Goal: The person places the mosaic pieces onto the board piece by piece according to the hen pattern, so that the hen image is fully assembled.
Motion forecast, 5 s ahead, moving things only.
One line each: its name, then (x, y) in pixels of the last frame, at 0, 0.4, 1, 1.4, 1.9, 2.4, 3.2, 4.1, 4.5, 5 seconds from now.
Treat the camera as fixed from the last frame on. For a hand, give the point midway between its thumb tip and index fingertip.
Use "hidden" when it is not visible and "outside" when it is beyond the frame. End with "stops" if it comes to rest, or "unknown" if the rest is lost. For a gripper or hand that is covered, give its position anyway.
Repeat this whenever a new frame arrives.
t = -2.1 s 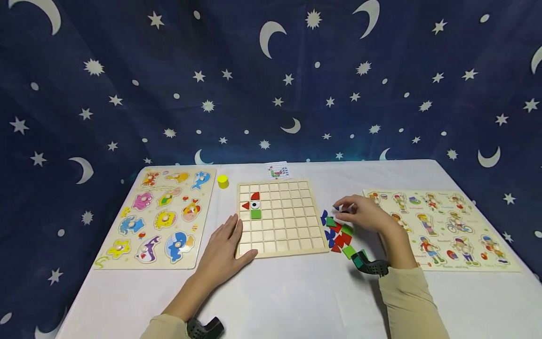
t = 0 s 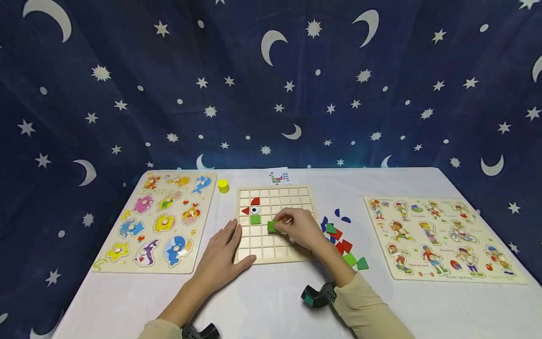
light green square tile: (272, 227) (257, 229) stops
right hand: (277, 225) (262, 228) (260, 229) (260, 229) (259, 230) (260, 231) (260, 231) (260, 228) (287, 215) (332, 228)

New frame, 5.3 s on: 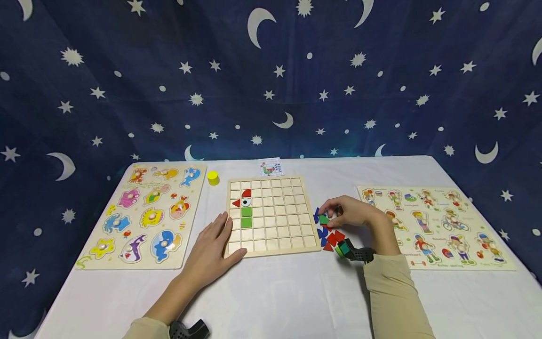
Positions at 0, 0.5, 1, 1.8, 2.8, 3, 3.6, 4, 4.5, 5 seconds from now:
dark green quarter-circle tile: (324, 219) (326, 220) (327, 215) (304, 205) (247, 232) stops
right hand: (326, 222) (327, 223) (328, 219) (304, 208) (250, 230) (250, 231) (250, 232) (249, 235) (251, 232) (313, 202)

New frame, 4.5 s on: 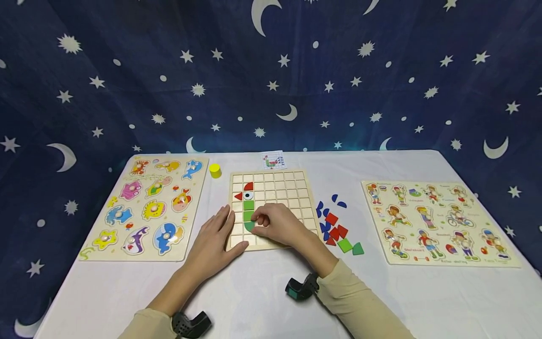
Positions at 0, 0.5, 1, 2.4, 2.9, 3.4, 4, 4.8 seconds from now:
light green square tile: (345, 245) (345, 245) (346, 246) (337, 222) (338, 221) (320, 206) (268, 216) (262, 227)
right hand: (253, 226) (317, 197) (343, 215) (340, 224) (341, 224) (324, 206) (272, 214) (263, 224)

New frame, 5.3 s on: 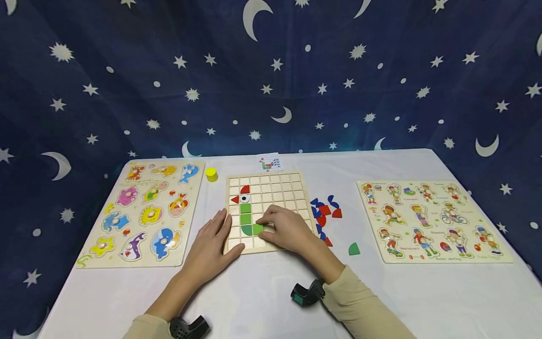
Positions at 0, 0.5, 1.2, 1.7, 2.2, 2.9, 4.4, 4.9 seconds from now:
dark green quarter-circle tile: (354, 250) (354, 250) (354, 250) (355, 248) (331, 225) (331, 224) (281, 207) (273, 216)
right hand: (258, 231) (258, 230) (301, 214) (347, 220) (332, 203) (333, 228) (282, 210) (274, 218)

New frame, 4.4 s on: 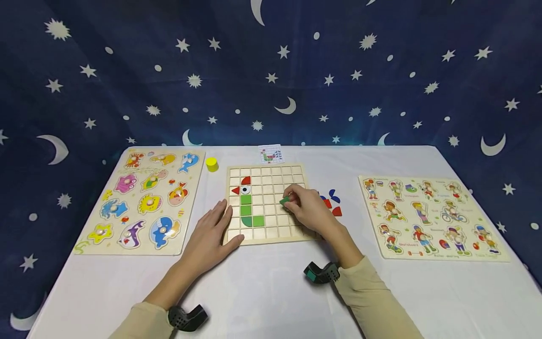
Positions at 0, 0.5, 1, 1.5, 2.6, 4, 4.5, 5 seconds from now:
dark green quarter-circle tile: (285, 202) (275, 210) (270, 220) stops
right hand: (285, 204) (276, 211) (272, 217) (270, 222) (269, 221) (261, 223) (291, 209) (318, 211)

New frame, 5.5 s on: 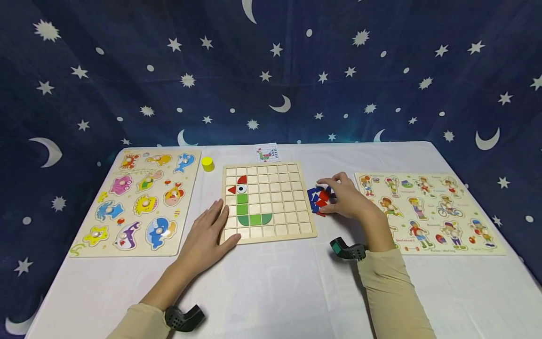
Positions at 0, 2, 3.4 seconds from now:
red triangle tile: (321, 213) (319, 217) (272, 213)
right hand: (320, 198) (326, 219) (274, 214)

